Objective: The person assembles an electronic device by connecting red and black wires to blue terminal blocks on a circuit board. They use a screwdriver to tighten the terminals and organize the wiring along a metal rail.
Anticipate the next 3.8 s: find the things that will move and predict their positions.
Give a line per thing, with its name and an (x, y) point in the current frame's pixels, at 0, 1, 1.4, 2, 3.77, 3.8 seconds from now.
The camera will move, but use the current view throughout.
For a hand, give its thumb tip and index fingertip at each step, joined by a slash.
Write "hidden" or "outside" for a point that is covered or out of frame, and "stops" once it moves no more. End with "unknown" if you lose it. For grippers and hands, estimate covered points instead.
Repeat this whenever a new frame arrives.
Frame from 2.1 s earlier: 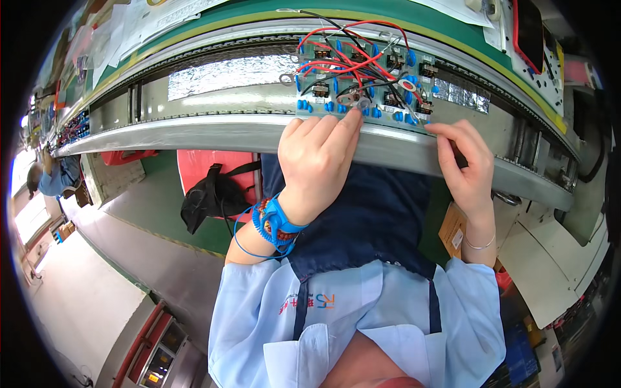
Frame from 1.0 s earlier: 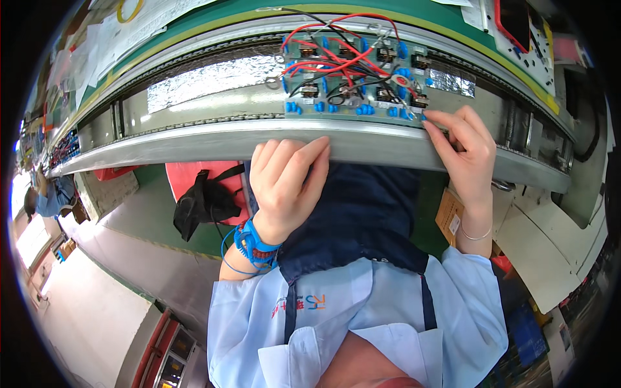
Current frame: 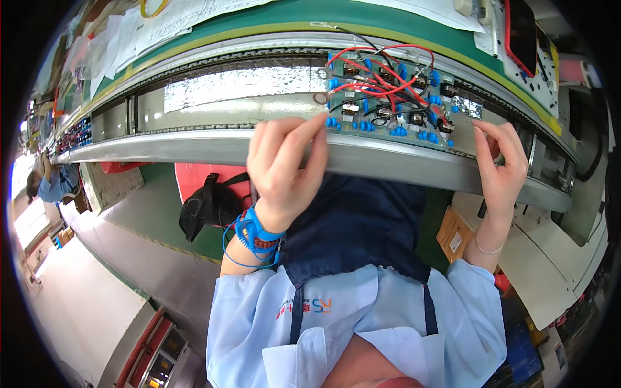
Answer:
circuit board with red and black wires: (390, 97) (411, 101) (417, 102) (430, 105) (456, 113) (456, 113)
left hand: (315, 131)/(321, 115) (319, 92)/(328, 75) (332, 53)/(338, 33) (379, 100)/(392, 74) (389, 76)/(399, 50) (393, 72)/(403, 46)
right hand: (474, 132)/(475, 124) (468, 82)/(465, 76) (493, 79)/(489, 68) (426, 60)/(423, 53) (501, 88)/(493, 76) (504, 86)/(496, 75)

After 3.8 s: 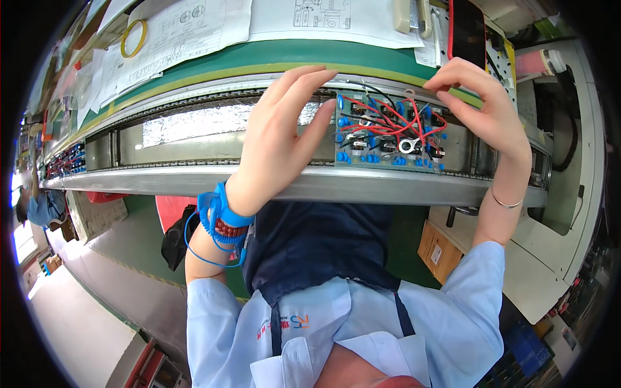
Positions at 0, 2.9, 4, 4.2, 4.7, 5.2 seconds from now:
circuit board with red and black wires: (390, 131) (426, 139) (443, 144) (447, 144) (459, 147) (462, 151)
left hand: (327, 103)/(333, 78) (398, 192)/(411, 183) (414, 193)/(430, 178) (411, 200)/(429, 190) (421, 152)/(429, 122) (413, 156)/(430, 129)
right hand: (444, 95)/(434, 87) (540, 369)/(518, 374) (456, 186)/(458, 162) (459, 186)/(460, 162) (504, 156)/(502, 142) (503, 160)/(500, 151)

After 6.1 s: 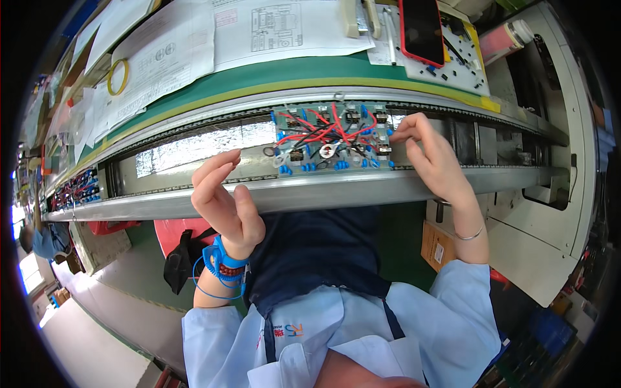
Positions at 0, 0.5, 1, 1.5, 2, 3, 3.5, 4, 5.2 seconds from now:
circuit board with red and black wires: (333, 139) (337, 137) (345, 137) (357, 140) (357, 140) (357, 140) (341, 143) (373, 141) (373, 141)
circuit board with red and black wires: (85, 186) (85, 186) (85, 186) (85, 186) (85, 186) (85, 186) (92, 194) (91, 190) (167, 161)
left hand: (237, 185)/(225, 164) (239, 173)/(227, 153) (239, 171)/(230, 151) (241, 169)/(232, 149) (184, 200)/(173, 187) (114, 208)/(110, 201) (112, 199)/(107, 189) (117, 186)/(112, 178) (224, 173)/(214, 156)
right hand: (409, 138)/(405, 128) (364, 96)/(358, 90) (393, 105)/(389, 101) (406, 99)/(400, 93) (418, 102)/(413, 98) (477, 91)/(467, 79) (354, 174)/(332, 168) (314, 189)/(297, 186) (313, 191)/(300, 185)

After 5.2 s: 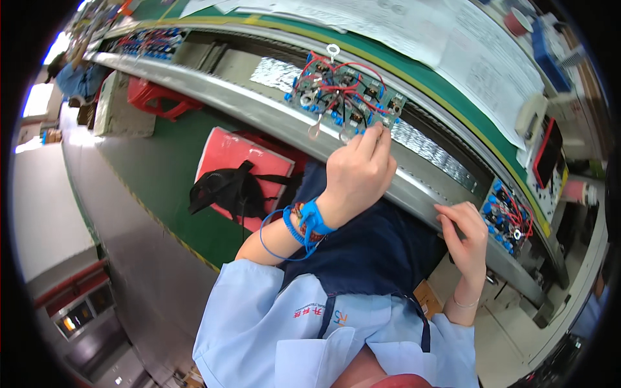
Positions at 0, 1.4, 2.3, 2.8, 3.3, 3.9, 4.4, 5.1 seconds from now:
circuit board with red and black wires: (344, 97) (423, 148) (432, 154) (438, 158) (443, 160) (447, 164) (451, 168) (459, 171)
left hand: (382, 151)/(388, 132) (395, 218)/(419, 213) (390, 210)/(413, 204) (389, 209)/(411, 202) (382, 181)/(396, 171) (402, 168)/(403, 164) (414, 169)/(412, 166) (429, 169)/(426, 166)
right hand: (441, 219)/(439, 209) (452, 221)/(453, 211) (450, 212)/(452, 196) (456, 217)/(457, 204) (459, 222)/(460, 211) (448, 239)/(447, 232) (412, 219)/(417, 203) (431, 193)/(432, 194)

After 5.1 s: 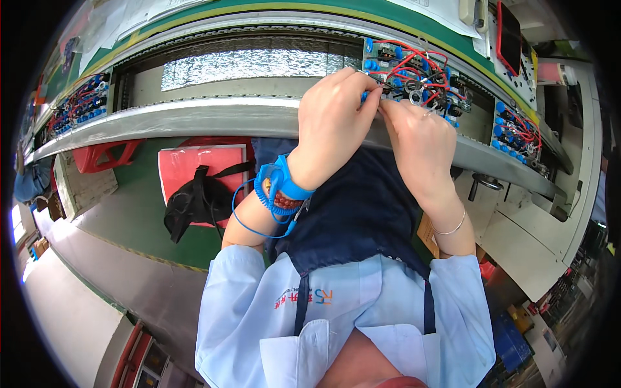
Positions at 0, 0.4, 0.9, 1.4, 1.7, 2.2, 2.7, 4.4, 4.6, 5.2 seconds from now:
circuit board with red and black wires: (412, 81) (419, 80) (423, 86) (428, 88) (431, 88) (434, 94) (437, 96) (428, 100) (430, 100) (438, 104)
left hand: (378, 92)/(373, 90) (385, 92)/(379, 89) (378, 100)/(377, 95) (377, 112)/(378, 106) (398, 112)/(396, 105) (397, 105)/(397, 101) (401, 103)/(400, 99) (424, 151)/(438, 143) (421, 152)/(436, 144) (422, 155)/(434, 147)
right hand: (391, 117)/(393, 118) (400, 118)/(399, 117) (398, 155)/(403, 148) (406, 127)/(407, 119) (412, 125)/(416, 119) (409, 125)/(415, 122) (408, 122)/(413, 118) (450, 140)/(455, 128) (450, 137)/(454, 129) (454, 140)/(459, 135)

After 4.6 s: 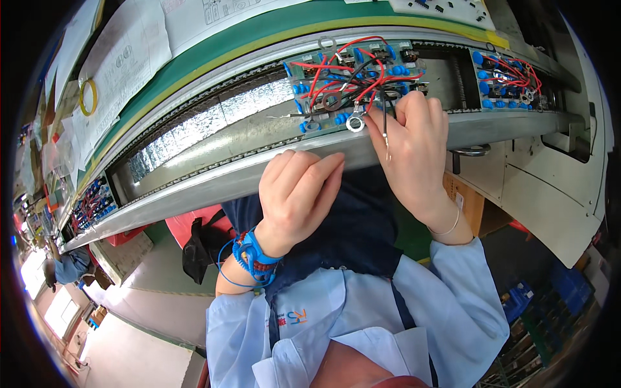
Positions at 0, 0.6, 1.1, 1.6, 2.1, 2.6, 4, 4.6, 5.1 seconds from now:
circuit board with red and black wires: (506, 81) (506, 81) (506, 81) (506, 81) (506, 81) (506, 79) (470, 81) (464, 78) (464, 78)
circuit board with red and black wires: (354, 84) (369, 82) (374, 82) (380, 82) (373, 84) stops
small blue capacitor: hidden hidden hidden hidden (399, 179) hidden hidden (381, 180) (374, 163)
left hand: (335, 167)/(338, 157) (336, 171)/(337, 162) (341, 173)/(343, 163) (348, 176)/(351, 168) (395, 182)/(402, 172) (402, 177)/(415, 170) (376, 197)/(396, 178) (375, 188)/(367, 185) (360, 179)/(346, 168)
right hand: (377, 127)/(376, 115) (390, 125)/(391, 117) (396, 116)/(397, 105) (406, 126)/(408, 120) (414, 182)/(420, 174) (539, 100)/(543, 96) (519, 109)/(516, 87) (383, 190)/(383, 174) (382, 163)/(384, 155)

